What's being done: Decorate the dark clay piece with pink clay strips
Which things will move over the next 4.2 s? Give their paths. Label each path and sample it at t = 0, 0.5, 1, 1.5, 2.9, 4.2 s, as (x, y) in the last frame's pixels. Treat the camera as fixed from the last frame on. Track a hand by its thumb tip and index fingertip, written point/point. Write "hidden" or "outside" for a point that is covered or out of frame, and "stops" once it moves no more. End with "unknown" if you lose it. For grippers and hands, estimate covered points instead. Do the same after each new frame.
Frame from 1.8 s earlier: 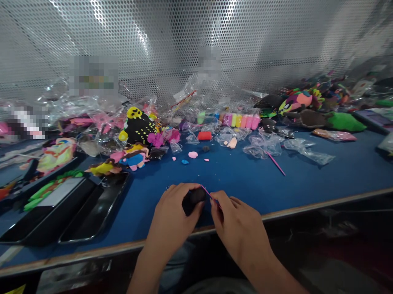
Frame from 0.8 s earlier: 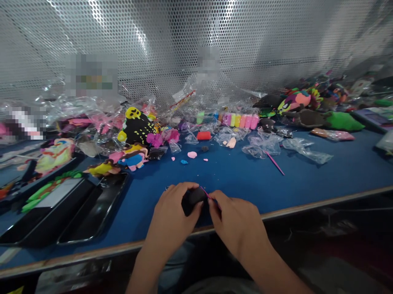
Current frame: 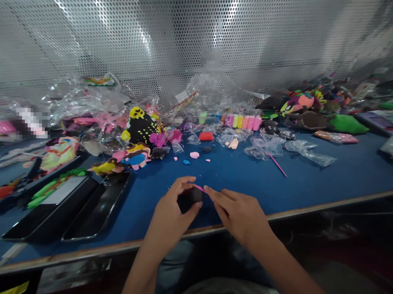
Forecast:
dark clay piece: (190, 198) (190, 196) (200, 202) (201, 201) (201, 201) (195, 195)
pink plastic sculpting knife: (206, 192) (212, 189) (226, 185) (212, 194) (210, 199) (228, 184)
left hand: (197, 201)/(194, 180) (198, 199)/(194, 181) (204, 207)/(207, 182) (162, 182)/(171, 178) (171, 185)/(175, 182) (198, 196)/(197, 182)
right hand: (217, 198)/(204, 187) (221, 194)/(209, 182) (234, 190)/(222, 178) (224, 199)/(204, 192) (222, 204)/(203, 198) (231, 186)/(223, 180)

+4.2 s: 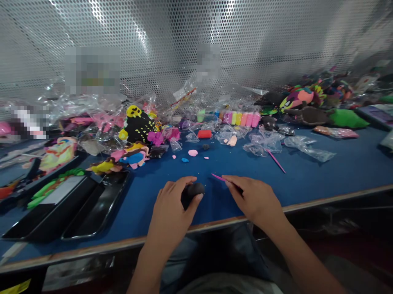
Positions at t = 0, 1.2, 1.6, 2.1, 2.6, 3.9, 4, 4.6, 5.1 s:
dark clay piece: (193, 193) (190, 191) (191, 189) (189, 190) (188, 190) (184, 184) (180, 180) (187, 183) (189, 186)
pink plastic sculpting knife: (226, 181) (219, 183) (219, 183) (219, 184) (219, 184) (220, 186) (220, 185) (223, 187) (227, 189)
left hand: (196, 193)/(195, 180) (198, 192)/(196, 180) (201, 189)/(198, 183) (196, 192)/(193, 179) (193, 190)/(193, 181) (190, 187)/(191, 177) (180, 182)/(187, 175) (180, 177)/(193, 181) (178, 174)/(193, 178)
right hand: (229, 183)/(221, 177) (221, 183)/(216, 178) (220, 184)/(216, 179) (220, 184)/(216, 181) (220, 185)/(220, 184) (223, 184)/(226, 187) (222, 185)/(225, 186) (182, 198)/(180, 166) (189, 195)/(185, 171)

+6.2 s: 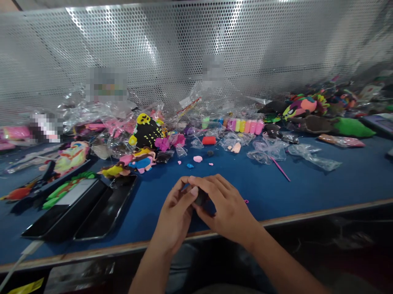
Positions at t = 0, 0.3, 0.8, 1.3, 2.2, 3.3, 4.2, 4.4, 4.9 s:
pink plastic sculpting knife: (232, 196) (232, 196) (232, 196) (232, 196) hidden (223, 193) (225, 190) stops
left hand: (197, 187)/(197, 183) (199, 188)/(198, 182) (196, 187)/(198, 178) (193, 183)/(195, 181) (194, 184)/(200, 182) (201, 204)/(201, 184) (200, 198)/(199, 187) (201, 201)/(199, 185) (205, 204)/(201, 186)
right hand: (200, 202)/(189, 180) (201, 203)/(186, 180) (194, 208)/(192, 179) (191, 209)/(191, 185) (193, 208)/(193, 182) (227, 189)/(230, 194) stops

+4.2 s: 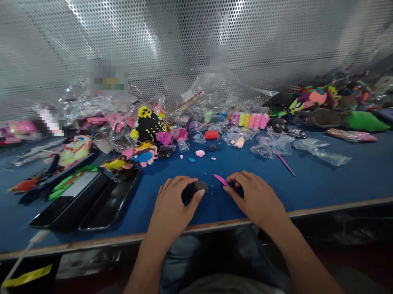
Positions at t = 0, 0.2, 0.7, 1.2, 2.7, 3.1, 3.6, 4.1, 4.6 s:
pink plastic sculpting knife: (227, 184) (227, 184) (227, 183) (226, 185) (209, 187) (213, 185) (219, 184) (221, 187) (221, 187)
right hand: (227, 185)/(229, 184) (227, 186)/(229, 184) (229, 185)/(230, 185) (232, 184)/(233, 189) (219, 196)/(207, 182) (221, 197)/(208, 184) (218, 184)/(213, 177) (156, 157)/(153, 151) (148, 160)/(146, 153)

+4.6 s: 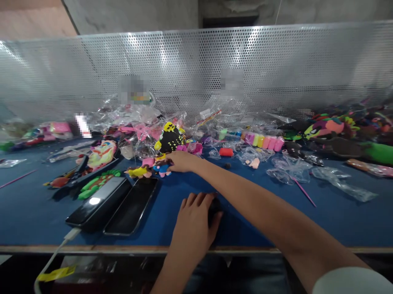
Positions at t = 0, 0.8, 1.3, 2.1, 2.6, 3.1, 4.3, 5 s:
dark clay piece: (214, 207) (214, 207) (213, 210) (210, 200) (208, 199) (208, 199) (204, 202) (208, 200)
yellow clay animal figure: (139, 172) (139, 172) (139, 172) (143, 149) (205, 151) (215, 148) (165, 174) (166, 174)
left hand: (215, 211)/(218, 198) (215, 210)/(217, 199) (214, 212)/(216, 200) (209, 205)/(214, 194) (201, 153)/(193, 144) (212, 146)/(208, 143) (204, 205)/(207, 189) (211, 205)/(218, 189)
right hand: (167, 170)/(166, 163) (165, 170)/(161, 160) (152, 175)/(150, 166) (152, 153)/(150, 149) (216, 149)/(211, 146) (217, 151)/(215, 145) (170, 180)/(166, 169) (222, 157)/(219, 159)

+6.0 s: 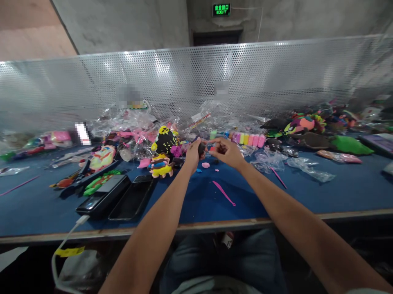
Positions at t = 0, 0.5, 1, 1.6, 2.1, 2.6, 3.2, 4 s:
dark clay piece: (202, 149) (208, 151) (203, 180) (209, 193) (206, 195) stops
pink plastic sculpting knife: (223, 193) (223, 193) (224, 199) (240, 221) (225, 189) (218, 192) (224, 183) (223, 186)
left hand: (202, 136)/(207, 144) (210, 139)/(212, 151) (213, 179)/(208, 171) (213, 200)/(211, 181) (203, 201)/(209, 190) (201, 199)/(207, 189) (208, 199)/(207, 182) (216, 197)/(214, 190)
right hand: (211, 152)/(209, 143) (209, 154)/(208, 147) (230, 197)/(223, 196) (247, 220)/(239, 216) (231, 194)/(223, 187) (224, 197)/(216, 188) (229, 190)/(221, 183) (225, 188)/(218, 190)

